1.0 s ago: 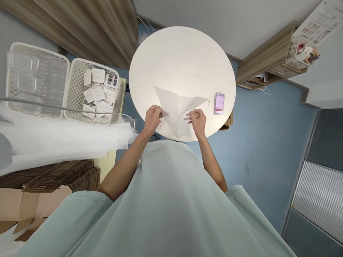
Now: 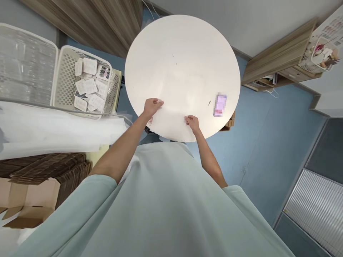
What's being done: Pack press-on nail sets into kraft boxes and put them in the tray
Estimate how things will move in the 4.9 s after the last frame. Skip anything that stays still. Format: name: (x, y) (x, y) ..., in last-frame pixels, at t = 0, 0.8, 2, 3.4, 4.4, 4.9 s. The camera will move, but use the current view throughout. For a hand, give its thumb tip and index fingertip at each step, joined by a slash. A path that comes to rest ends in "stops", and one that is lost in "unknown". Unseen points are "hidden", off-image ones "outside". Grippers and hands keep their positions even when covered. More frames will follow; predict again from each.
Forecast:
white foam wrapping sheet: (175, 104) (178, 109) (178, 112) (173, 111) (174, 114) (172, 113)
small press-on nail set case: (151, 121) (154, 122) (174, 123) hidden hidden hidden
left hand: (164, 103)/(161, 103) (152, 127)/(156, 118) (170, 127)/(175, 117) (167, 121)/(167, 123) (174, 135)/(176, 122) (169, 135)/(175, 125)
right hand: (183, 116)/(186, 119) (191, 113)/(194, 113) (189, 129)/(189, 130) (176, 123)/(179, 122) (175, 124)/(176, 128) (180, 132)/(175, 123)

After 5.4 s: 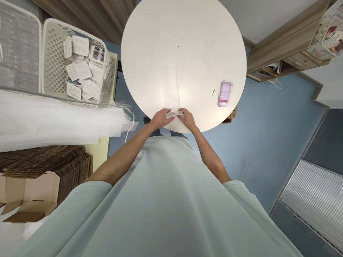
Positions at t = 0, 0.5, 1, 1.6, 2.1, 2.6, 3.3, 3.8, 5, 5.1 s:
white foam wrapping sheet: (172, 99) (172, 96) (172, 94) (172, 102) (171, 99) (172, 99) (172, 110) (170, 107) (154, 109) (154, 110)
left hand: (173, 118)/(172, 111) (168, 109)/(166, 106) (172, 109)/(175, 99) (170, 120)/(170, 110) (168, 108)/(165, 110) (169, 106)/(171, 99) (170, 117)/(168, 115) (167, 110)/(165, 112) (144, 110)/(146, 104) (141, 111)/(144, 105)
right hand: (178, 115)/(177, 111) (177, 107)/(179, 107) (175, 108)/(173, 102) (174, 119)/(175, 112) (176, 106)/(177, 108) (173, 109)/(173, 99) (176, 117)/(176, 114) (177, 107)/(176, 100) (159, 117)/(159, 116) (157, 118)/(156, 118)

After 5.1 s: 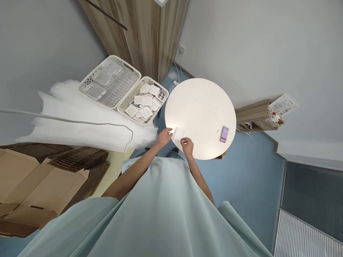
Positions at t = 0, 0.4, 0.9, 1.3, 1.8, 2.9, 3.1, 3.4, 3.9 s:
kraft cardboard mailer box: (43, 191) (43, 191) (43, 191) (43, 191) (52, 192) outside outside (27, 191) (179, 145)
left hand: (171, 133)/(173, 129) (169, 132)/(170, 128) (142, 156)/(140, 151) (92, 180)/(85, 175) (86, 186)/(82, 182) (35, 216)/(47, 196) outside/(2, 220) (71, 213)/(90, 194) (172, 162)/(185, 159)
right hand: (182, 140)/(181, 140) (181, 140)/(181, 140) (170, 155)/(170, 154) (156, 166)/(157, 163) (107, 189)/(110, 186) (83, 186)/(85, 185) (52, 184)/(67, 174) (104, 194)/(125, 165) (205, 158)/(208, 152)

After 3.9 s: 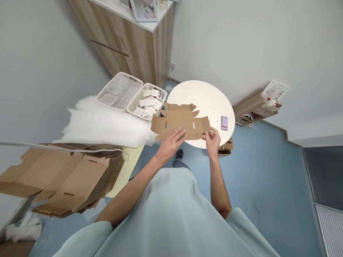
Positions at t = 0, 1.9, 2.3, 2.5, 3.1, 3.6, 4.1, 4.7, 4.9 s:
kraft cardboard mailer box: (180, 122) (199, 126) stops
left hand: (177, 140)/(188, 137) (189, 136)/(192, 136) (189, 133)/(189, 126) (189, 132)/(190, 127) (186, 130)/(184, 129) (194, 131)/(190, 130) (192, 131)/(190, 130) stops
right hand: (205, 131)/(208, 128) (200, 133)/(205, 124) (199, 141)/(204, 127) (199, 140)/(203, 126) (199, 138)/(203, 126) (199, 138)/(202, 126) (198, 139)/(202, 126) (203, 136)/(206, 127) (210, 137)/(212, 136)

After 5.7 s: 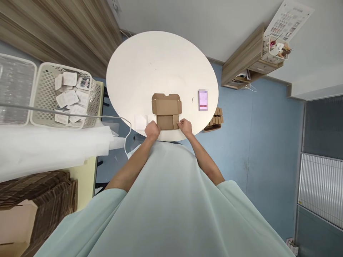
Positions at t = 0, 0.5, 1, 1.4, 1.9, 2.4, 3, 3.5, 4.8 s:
white foam wrapping sheet: (141, 122) (141, 122) (140, 123) (140, 123) (154, 121) (165, 121) (164, 124) (166, 125) (160, 120)
left hand: (157, 127)/(157, 126) (159, 126)/(159, 126) (143, 124)/(134, 123) (145, 124)/(135, 121) (155, 123)/(148, 124) (163, 124)/(161, 123) (162, 128)/(162, 128) (162, 130)/(163, 130) (158, 108)/(151, 95)
right hand: (178, 122)/(178, 124) (180, 123)/(180, 125) (180, 122)/(181, 126) (180, 124)/(181, 127) (170, 121)/(171, 121) (171, 122)/(172, 122) (173, 126)/(171, 126) (174, 126)/(173, 127) (178, 103)/(181, 97)

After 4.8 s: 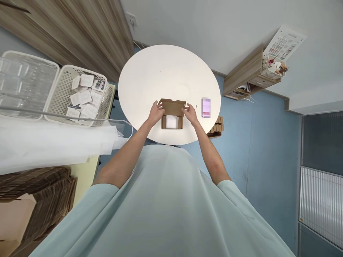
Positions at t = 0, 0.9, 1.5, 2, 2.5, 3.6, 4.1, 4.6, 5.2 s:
kraft cardboard mailer box: (173, 114) (170, 117) (169, 119) (169, 122) (169, 125) (170, 123) (176, 123) stops
left hand: (164, 112)/(158, 99) (162, 117)/(156, 103) (161, 123)/(160, 112) (158, 130)/(160, 125) (159, 134)/(161, 131) (161, 131)/(161, 128) (167, 123)/(166, 122) (167, 125)/(165, 122) (167, 126)/(165, 122)
right hand: (183, 109)/(186, 103) (181, 118)/(182, 111) (180, 123)/(180, 116) (180, 131)/(178, 127) (177, 135)/(177, 134) (180, 130)/(179, 126) (187, 121)/(186, 123) (186, 124)/(186, 120) (187, 121)/(185, 120)

